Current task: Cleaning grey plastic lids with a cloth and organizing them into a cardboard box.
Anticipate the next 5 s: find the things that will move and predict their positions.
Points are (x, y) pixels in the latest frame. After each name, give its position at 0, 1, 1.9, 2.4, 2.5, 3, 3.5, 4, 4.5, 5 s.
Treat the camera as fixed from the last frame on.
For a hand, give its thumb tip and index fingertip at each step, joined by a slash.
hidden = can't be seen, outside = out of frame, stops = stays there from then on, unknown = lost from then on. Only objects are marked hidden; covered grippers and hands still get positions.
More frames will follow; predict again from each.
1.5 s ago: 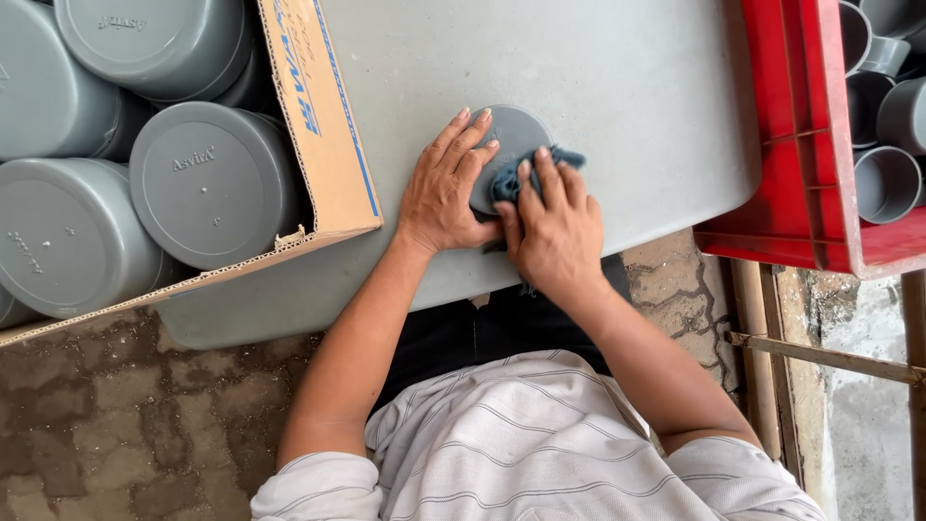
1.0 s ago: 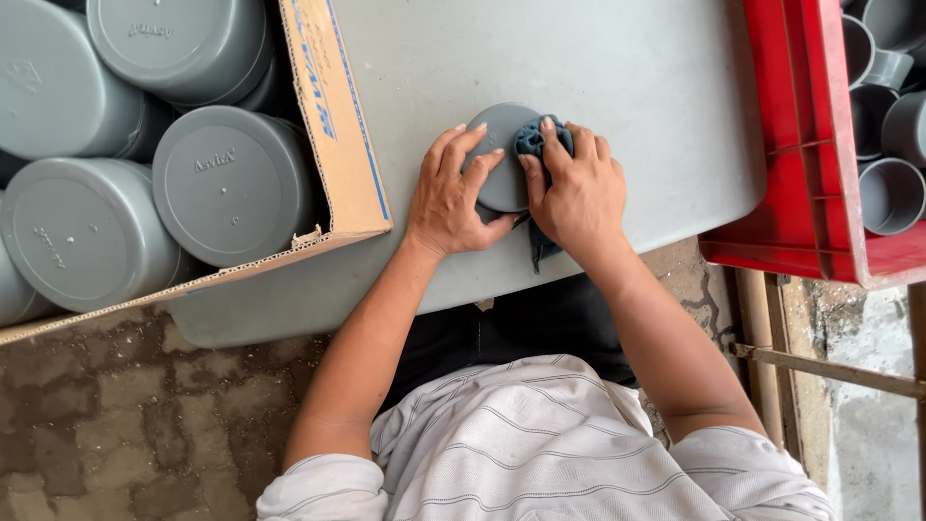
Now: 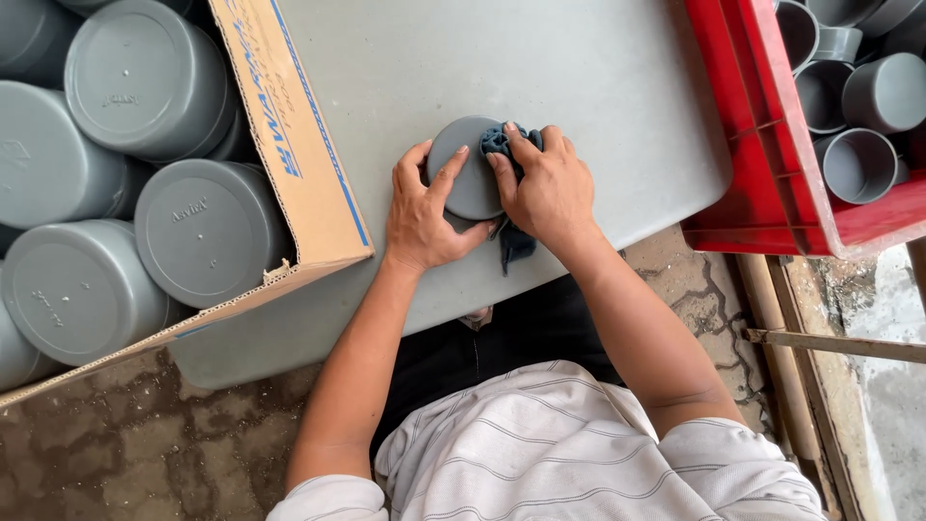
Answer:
dark blue cloth: (511, 156) (493, 156) (501, 192) (506, 185) (508, 189) (499, 203) (493, 204) (511, 165) (502, 169) (503, 194)
left hand: (489, 226)/(464, 151) (484, 213)/(456, 145) (484, 217)/(465, 145) (490, 227)/(472, 148) (492, 228)/(470, 150) (489, 225)/(461, 157) (485, 219)/(456, 160) (486, 228)/(468, 173) (486, 219)/(469, 170) (492, 228)/(467, 162)
right hand: (496, 155)/(509, 128) (476, 165)/(492, 135) (481, 207)/(496, 172) (489, 199)/(503, 159) (492, 203)/(502, 164) (480, 217)/(492, 173) (476, 217)/(487, 176) (498, 162)/(504, 127) (490, 167)/(496, 133) (488, 203)/(495, 166)

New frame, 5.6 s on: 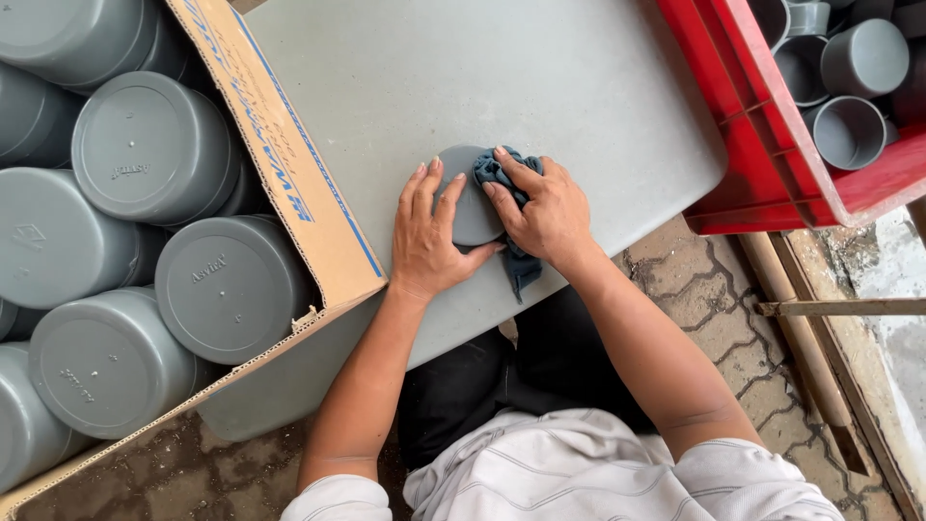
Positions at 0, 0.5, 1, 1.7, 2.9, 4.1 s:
round grey plastic lid: (469, 195) (467, 202) (464, 194) (462, 194) (466, 196) (494, 182)
dark blue cloth: (506, 182) (506, 186) (500, 179) (502, 180) (506, 192) (525, 201)
left hand: (499, 245)/(462, 176) (494, 249)/(464, 175) (507, 235)/(455, 167) (496, 242)/(449, 168) (499, 242)/(463, 168) (508, 236)/(484, 146)
right hand: (492, 186)/(496, 149) (491, 192)/(497, 152) (485, 186)/(489, 145) (487, 185)/(493, 146) (489, 201)/(491, 165) (510, 221)/(516, 193)

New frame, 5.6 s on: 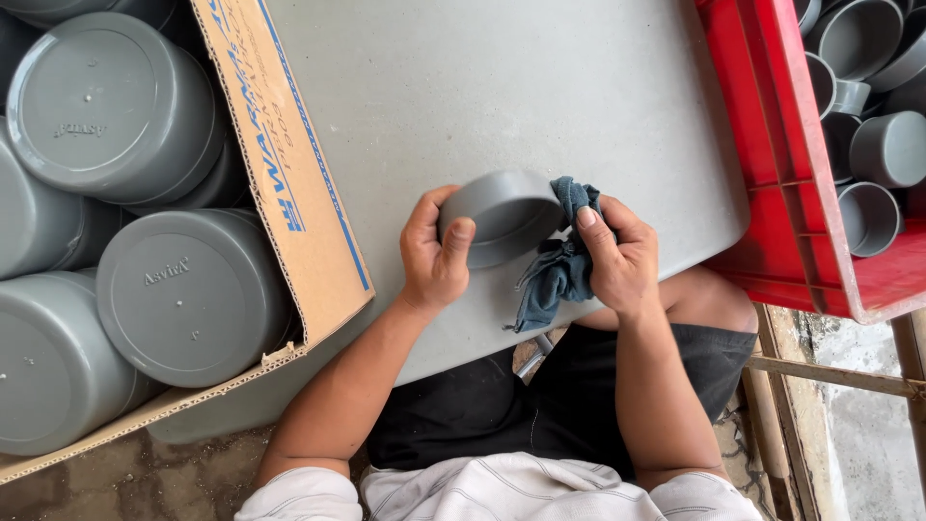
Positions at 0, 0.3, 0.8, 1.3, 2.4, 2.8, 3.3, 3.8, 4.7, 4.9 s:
round grey plastic lid: (501, 217) (503, 216) (514, 273) (527, 283) (519, 285) (506, 256) (499, 253) (501, 258) (502, 275) (502, 271)
dark blue cloth: (561, 255) (577, 222) (515, 224) (523, 235) (524, 235) (539, 228) (530, 217) (518, 214) (502, 222) (508, 216)
left hand: (465, 224)/(467, 198) (465, 197)/(462, 158) (496, 239)/(487, 222) (498, 252)/(482, 249) (494, 246)/(495, 238) (463, 218)/(487, 204) (463, 213)/(479, 195) (473, 217)/(484, 197) (485, 231)/(490, 209) (483, 221)/(487, 193)
right hand: (586, 215)/(575, 210) (567, 241)/(613, 187) (516, 250)/(515, 213) (531, 247)/(540, 232) (535, 255)/(548, 237) (544, 245)/(567, 235) (531, 238)/(555, 228) (522, 233)/(544, 224) (510, 232)/(522, 225) (516, 236)/(534, 222)

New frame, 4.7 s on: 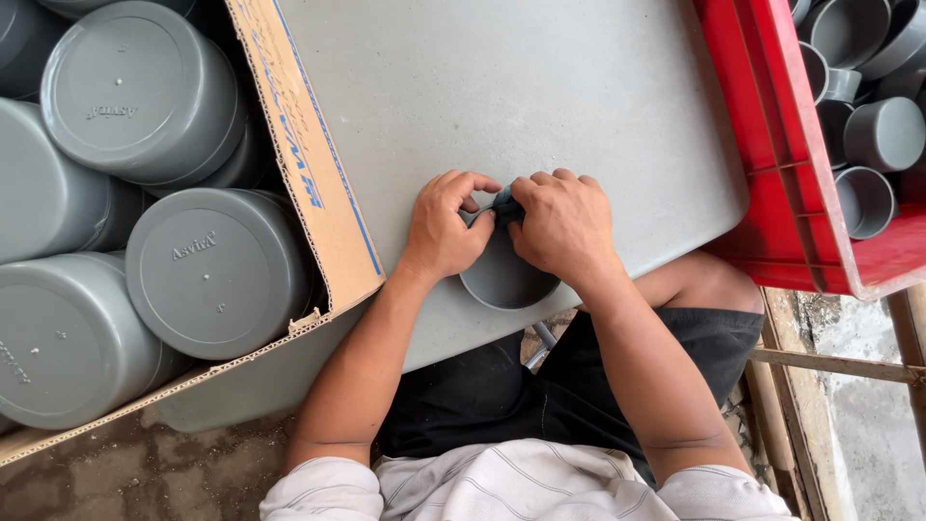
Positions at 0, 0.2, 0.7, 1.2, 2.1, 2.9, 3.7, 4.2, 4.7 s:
round grey plastic lid: (509, 256) (509, 251) (509, 254) (509, 249) (506, 245) (517, 235) (517, 239) (501, 261) (516, 241)
dark blue cloth: (508, 205) (513, 200) (513, 202) (515, 201) (506, 224) (513, 243) (510, 225) (518, 237) (516, 233)
left hand: (491, 214)/(497, 192) (490, 204)/(494, 175) (493, 206)/(499, 186) (495, 202)/(495, 175) (493, 195)/(494, 178) (481, 190)/(484, 194) (491, 192)/(498, 186) (501, 207)/(493, 208) (487, 190)/(496, 191)
right hand: (515, 215)/(528, 209) (521, 219)/(539, 206) (518, 218)/(533, 208) (521, 222)/(527, 174) (459, 286)/(505, 214) (455, 287)/(531, 231) (447, 291)/(520, 212) (458, 324)/(474, 244) (461, 289)/(522, 222)

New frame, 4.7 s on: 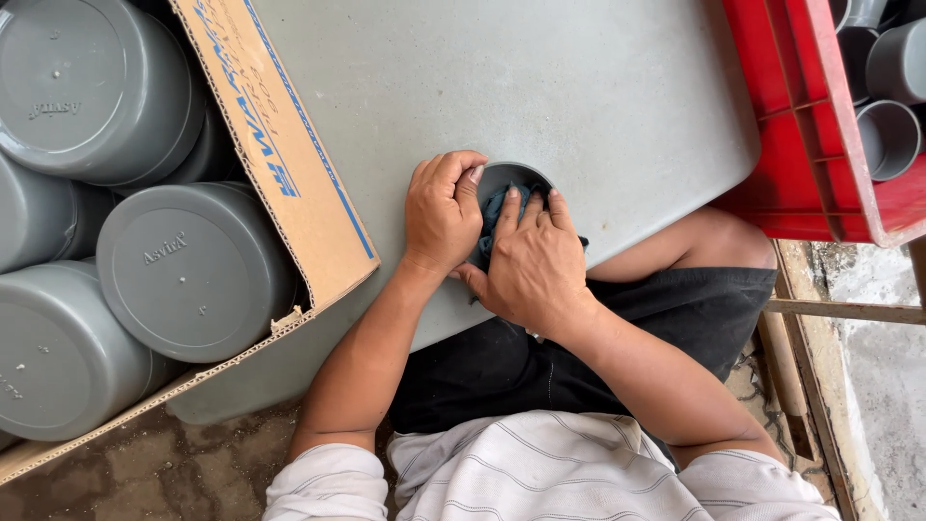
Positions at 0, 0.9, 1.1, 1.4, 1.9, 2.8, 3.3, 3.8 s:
round grey plastic lid: (508, 216) (508, 211) (494, 231) (496, 234) (507, 217) stops
left hand: (474, 164)/(484, 164) (479, 164)/(482, 161) (482, 173)/(466, 180) (492, 178)/(490, 180) (482, 163)/(478, 171) (489, 168)/(479, 171) (484, 163)/(476, 175) (487, 165)/(485, 167)
right hand: (454, 269)/(514, 194) (457, 271)/(511, 185) (473, 300)/(457, 224) (472, 292)/(463, 234) (469, 280)/(510, 186) (474, 288)/(473, 215) (456, 271)/(510, 197) (462, 272)/(504, 205)

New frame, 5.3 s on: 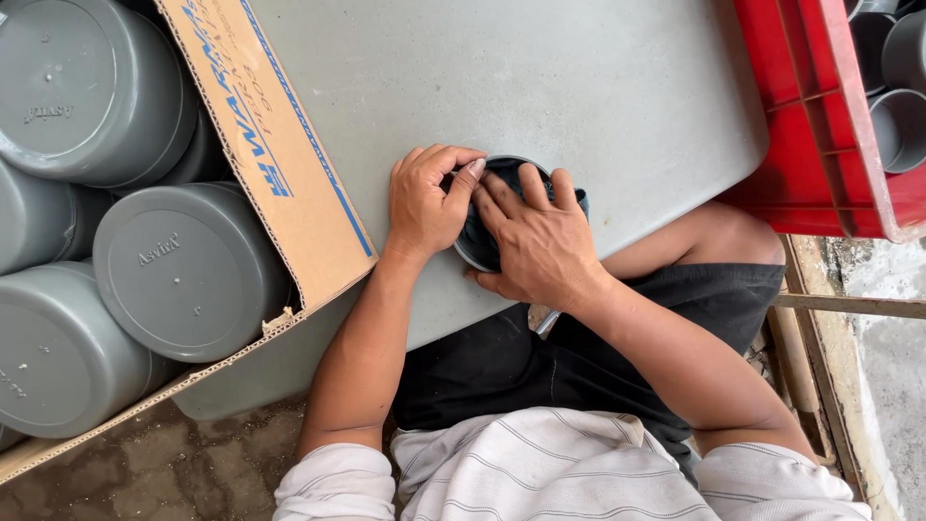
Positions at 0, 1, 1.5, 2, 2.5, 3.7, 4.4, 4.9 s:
round grey plastic lid: (505, 213) (512, 200) (497, 182) (454, 155) (482, 194) (227, 386) (49, 328) (96, 313)
dark blue cloth: (511, 192) (526, 178) (507, 213) (534, 174) (519, 228) stops
left hand: (479, 159)/(487, 159) (479, 156)/(476, 160) (452, 148)/(452, 146) (422, 175)/(416, 164) (484, 322)/(475, 268) (358, 502)/(5, 407) (160, 426)/outside (171, 378)/outside
right hand: (473, 274)/(475, 186) (462, 269)/(499, 169) (494, 233)/(522, 230) (521, 190)/(549, 112) (559, 184)/(557, 140) (397, 453)/(305, 317) (180, 368)/(78, 289) (169, 351)/(136, 279)

